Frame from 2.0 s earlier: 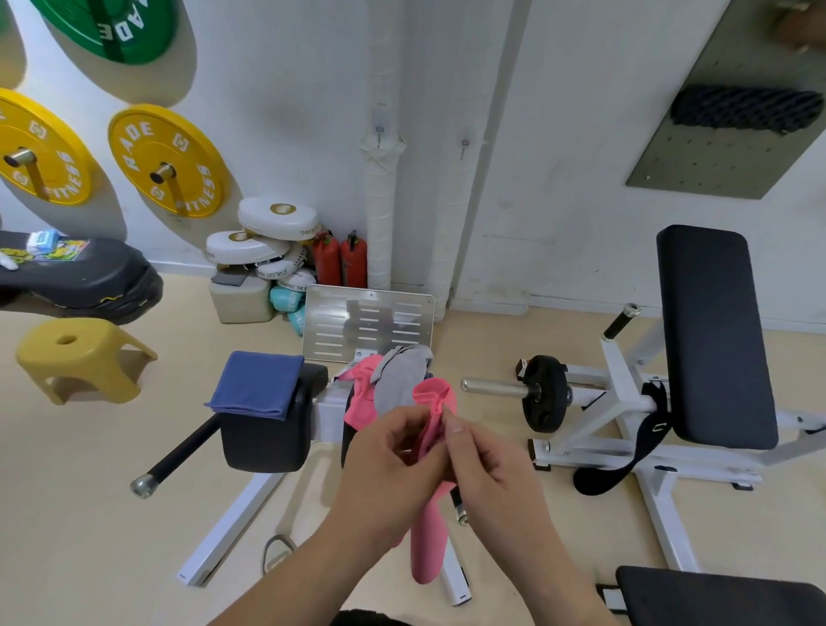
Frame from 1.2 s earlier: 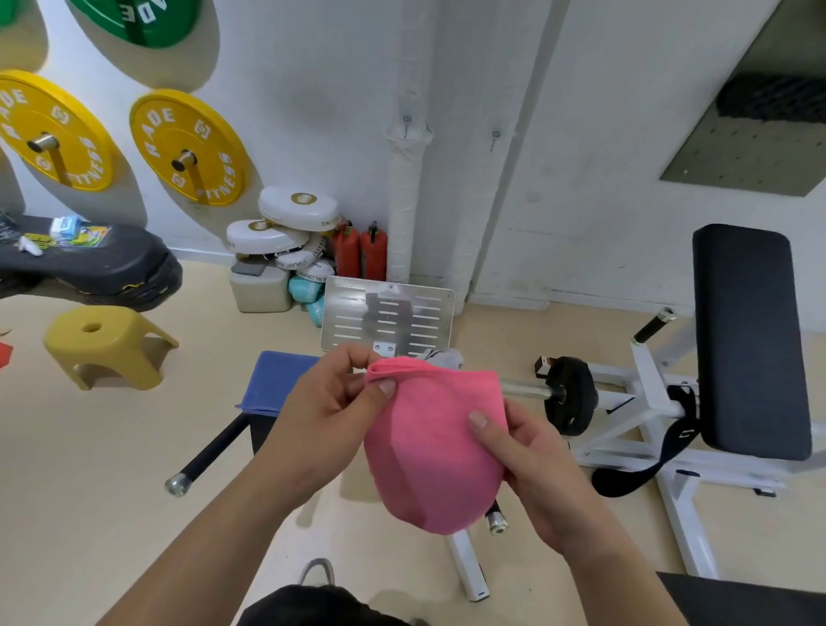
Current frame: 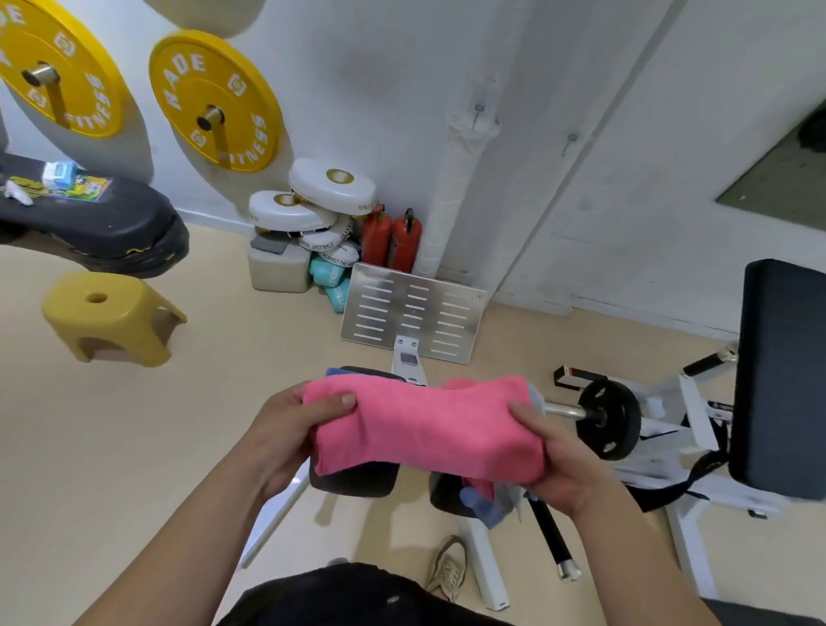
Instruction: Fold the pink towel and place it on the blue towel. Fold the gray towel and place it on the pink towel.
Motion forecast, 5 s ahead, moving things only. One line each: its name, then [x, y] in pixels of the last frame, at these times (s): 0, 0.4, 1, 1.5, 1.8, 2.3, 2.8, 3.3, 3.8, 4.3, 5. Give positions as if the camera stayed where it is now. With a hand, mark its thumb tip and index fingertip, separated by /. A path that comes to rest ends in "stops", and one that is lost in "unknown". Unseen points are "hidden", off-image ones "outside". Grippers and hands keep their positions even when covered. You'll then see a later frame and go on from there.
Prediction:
pink towel: [426, 428] [403, 454] [429, 467] [464, 474] [494, 463] [538, 408] [443, 399] [363, 397] [373, 403] [350, 388] [367, 404]
gray towel: [534, 398] [534, 398] [534, 398] [534, 398] [534, 398] [534, 398] [534, 398] [534, 398] [534, 398] [534, 398] [539, 424]
left hand: [356, 408]/[355, 393] [344, 426]/[334, 427] [337, 426]/[360, 418] [464, 418]/[479, 418] [499, 415]/[508, 417] [520, 386]/[502, 356] [425, 369]/[426, 361] [342, 368]/[332, 358] [351, 431]/[368, 399] [402, 415]/[401, 405] [505, 430]/[499, 420]
right hand: [506, 400]/[485, 412] [462, 437]/[463, 426] [488, 428]/[491, 436] [466, 422]/[469, 437] [503, 416]/[500, 432] [550, 374]/[536, 379] [464, 353]/[457, 368] [389, 379]/[387, 383] [394, 389]/[399, 386] [454, 404]/[450, 410] [548, 430]/[564, 435]

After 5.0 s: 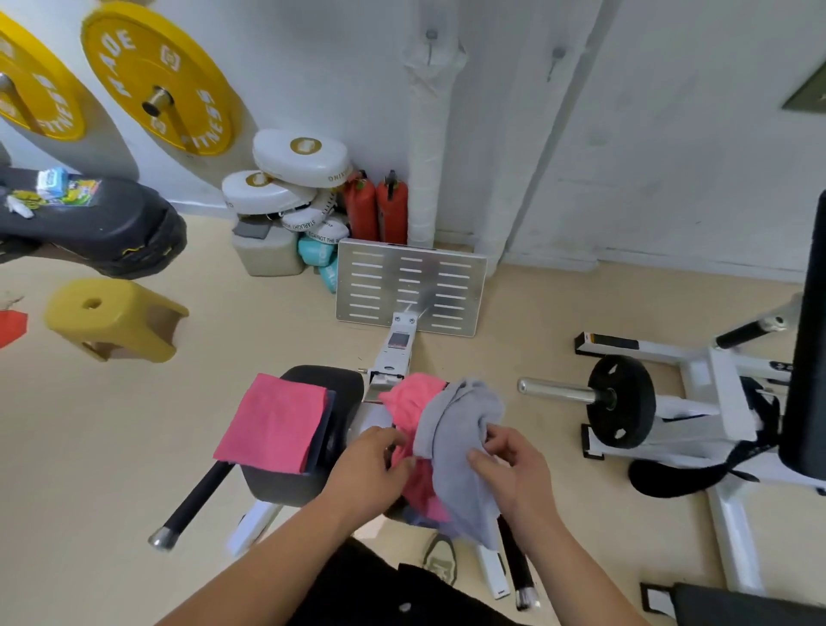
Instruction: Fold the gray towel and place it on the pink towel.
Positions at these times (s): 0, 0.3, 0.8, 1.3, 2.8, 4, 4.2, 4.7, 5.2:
gray towel: [460, 452] [477, 469] [455, 479] [480, 479] [583, 530] [550, 569] [530, 567] [546, 470] [617, 417]
left hand: [414, 461]/[413, 445] [454, 466]/[440, 434] [441, 431]/[465, 441] [365, 397]/[390, 419] [572, 449]/[608, 463] [575, 483]/[618, 495] [568, 470]/[603, 479] [463, 382]/[486, 376] [458, 361]/[486, 342]
right hand: [468, 460]/[488, 465] [488, 463]/[507, 469] [492, 444]/[490, 450] [629, 422]/[612, 422] [599, 450]/[612, 449] [563, 496]/[555, 459] [569, 504]/[594, 481] [645, 489]/[693, 468] [803, 356]/[761, 367]

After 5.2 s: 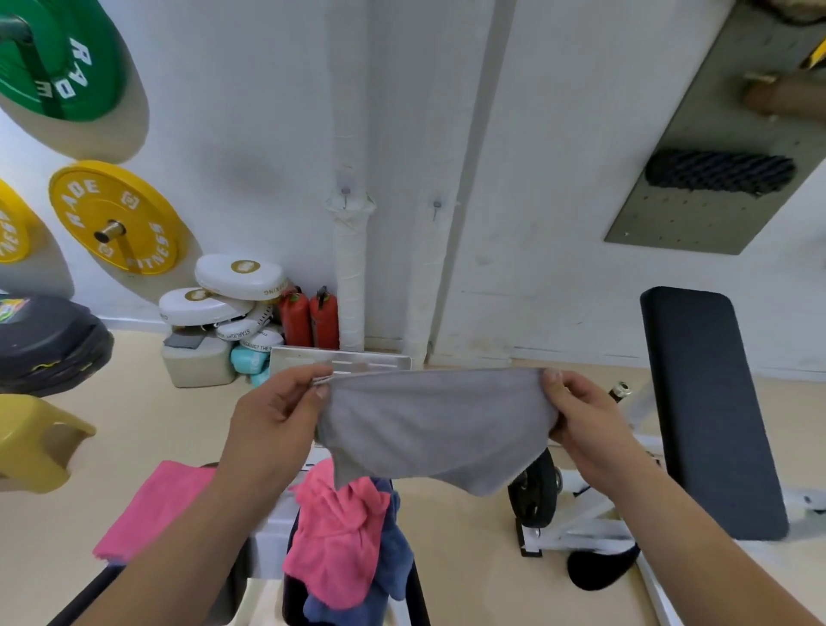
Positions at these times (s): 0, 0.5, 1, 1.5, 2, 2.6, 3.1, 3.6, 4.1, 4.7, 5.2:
gray towel: [435, 426] [424, 469] [410, 468] [391, 491] [383, 506] [374, 472] [403, 499] [369, 475] [377, 489] [291, 487] [186, 439]
left hand: [316, 391]/[331, 371] [306, 401]/[323, 397] [361, 416]/[372, 421] [390, 450]/[420, 452] [385, 471]/[400, 467] [317, 404]/[325, 398] [396, 466]/[403, 387] [346, 393]/[333, 389] [326, 428]/[315, 448] [294, 447]/[310, 450] [207, 443]/[221, 436]
right hand: [543, 371]/[532, 386] [521, 382]/[510, 397] [471, 401]/[471, 412] [401, 460]/[395, 453] [396, 470]/[375, 488] [427, 420]/[418, 419] [401, 445]/[398, 450] [437, 516]/[448, 515] [440, 451]/[433, 466] [306, 446]/[291, 455] [215, 413]/[206, 434]

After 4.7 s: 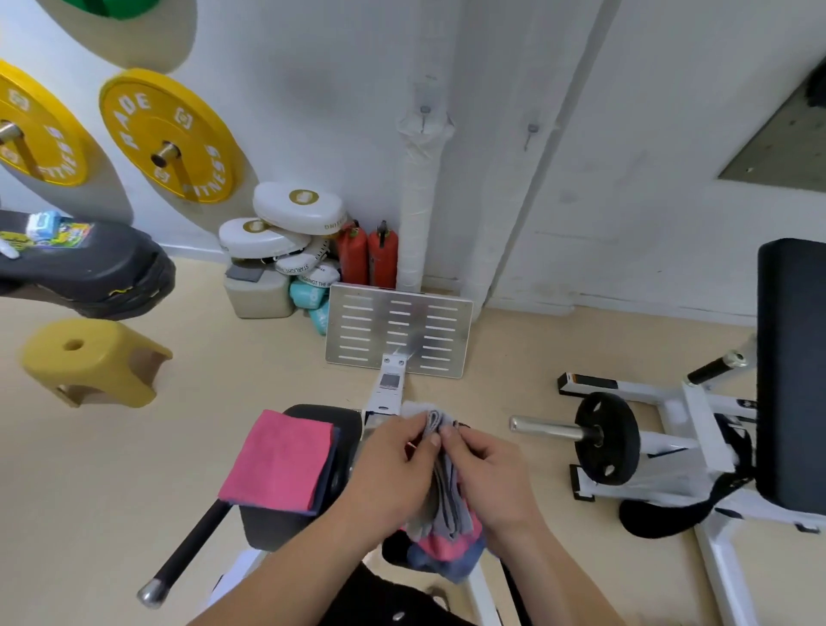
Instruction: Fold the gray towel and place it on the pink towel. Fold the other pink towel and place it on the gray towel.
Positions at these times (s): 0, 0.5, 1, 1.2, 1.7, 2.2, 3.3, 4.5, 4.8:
gray towel: [441, 480] [350, 432] [301, 478] [286, 507] [284, 466] [290, 464] [271, 453] stops
pink towel: [450, 541] [450, 541] [450, 541] [450, 541] [450, 541] [450, 541] [440, 462] [434, 413] [430, 423]
left hand: [435, 433]/[452, 437] [344, 423]/[358, 416] [269, 452]/[284, 446] [256, 473]/[269, 470] [247, 446]/[245, 438] [241, 510]/[273, 462] [460, 481]/[464, 473] [438, 335]/[447, 343] [448, 352]/[452, 382]
right hand: [443, 429]/[428, 438] [345, 389]/[335, 409] [342, 410]/[314, 423] [325, 445]/[310, 461] [306, 442]/[309, 435] [302, 461]/[317, 415] [502, 506]/[495, 492] [444, 342]/[433, 337] [457, 367]/[442, 377]

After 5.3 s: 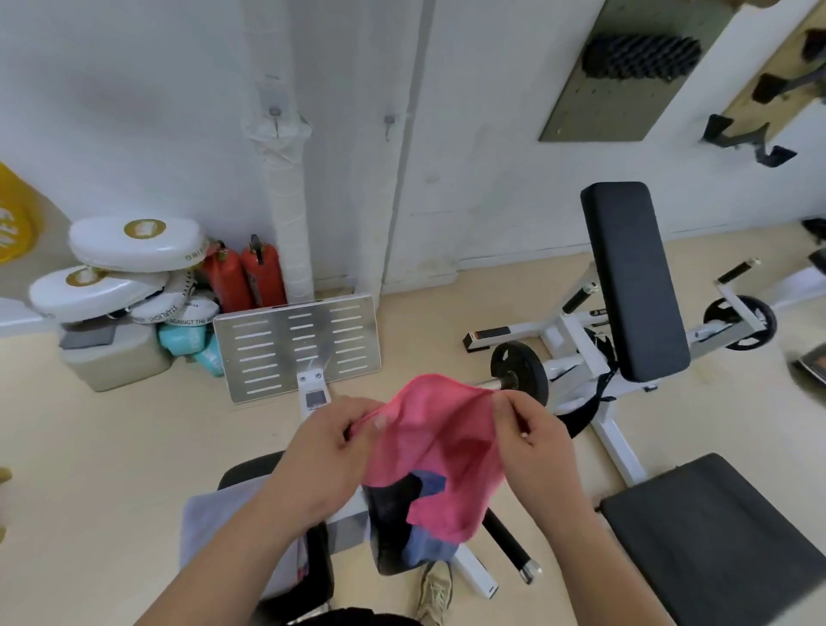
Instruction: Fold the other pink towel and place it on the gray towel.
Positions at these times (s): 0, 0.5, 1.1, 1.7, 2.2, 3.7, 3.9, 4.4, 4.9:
pink towel: [441, 445] [517, 524] [604, 472] [707, 610] [679, 518] outside outside [690, 620] [692, 625]
left hand: [389, 413]/[396, 437] [502, 440]/[518, 421] [495, 448]/[516, 444] [651, 538]/[669, 520] [610, 521]/[602, 527] [678, 556]/[705, 545] [669, 554]/[688, 538] [691, 566]/[687, 543] [660, 568]/[661, 529]
right hand: [500, 400]/[483, 402] [522, 440]/[505, 441] [656, 485]/[666, 490] [677, 542]/[675, 543] [721, 486]/[710, 481] [684, 553]/[703, 567] [685, 561]/[687, 561] [689, 563]/[690, 563] [695, 563]/[716, 562]

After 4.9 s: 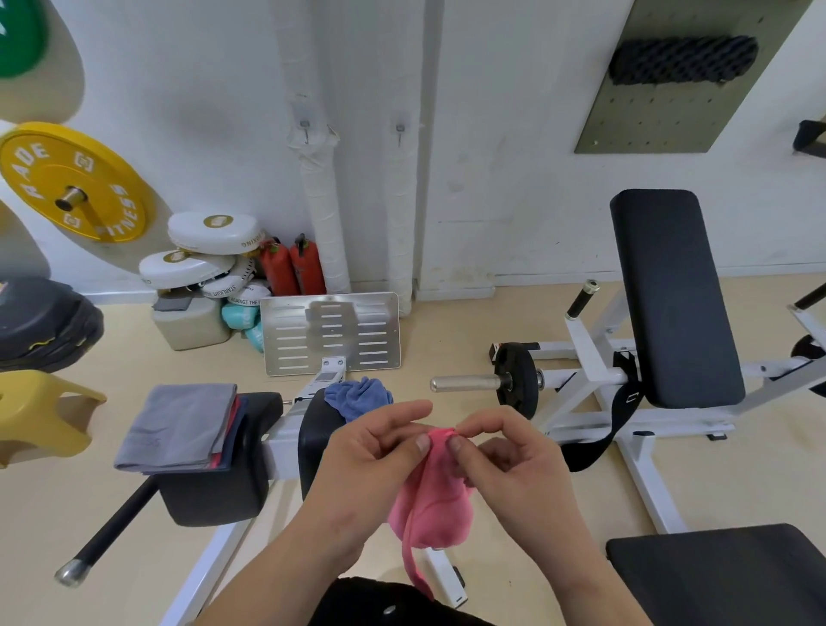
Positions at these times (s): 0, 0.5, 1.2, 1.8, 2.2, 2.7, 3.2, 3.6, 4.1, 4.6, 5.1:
pink towel: [432, 497] [424, 510] [479, 445] [493, 456] [498, 437] [496, 469] [507, 461] [519, 458] [514, 446] [489, 440] [469, 433]
left hand: [420, 443]/[431, 410] [437, 455]/[444, 413] [419, 464]/[417, 465] [416, 463]/[427, 450] [422, 454]/[421, 469] [405, 486]/[433, 492] [427, 483]/[441, 476] [421, 478]/[455, 466] [481, 479]/[447, 497] [383, 432]/[389, 431] [373, 407]/[378, 385]
right hand: [455, 446]/[461, 438] [450, 439]/[450, 418] [540, 349]/[541, 352] [550, 346]/[553, 359] [565, 340]/[565, 348] [580, 376]/[578, 387] [580, 367]/[578, 376] [589, 352]/[582, 360] [544, 341]/[542, 353] [600, 361]/[595, 370] [591, 380]/[581, 372]

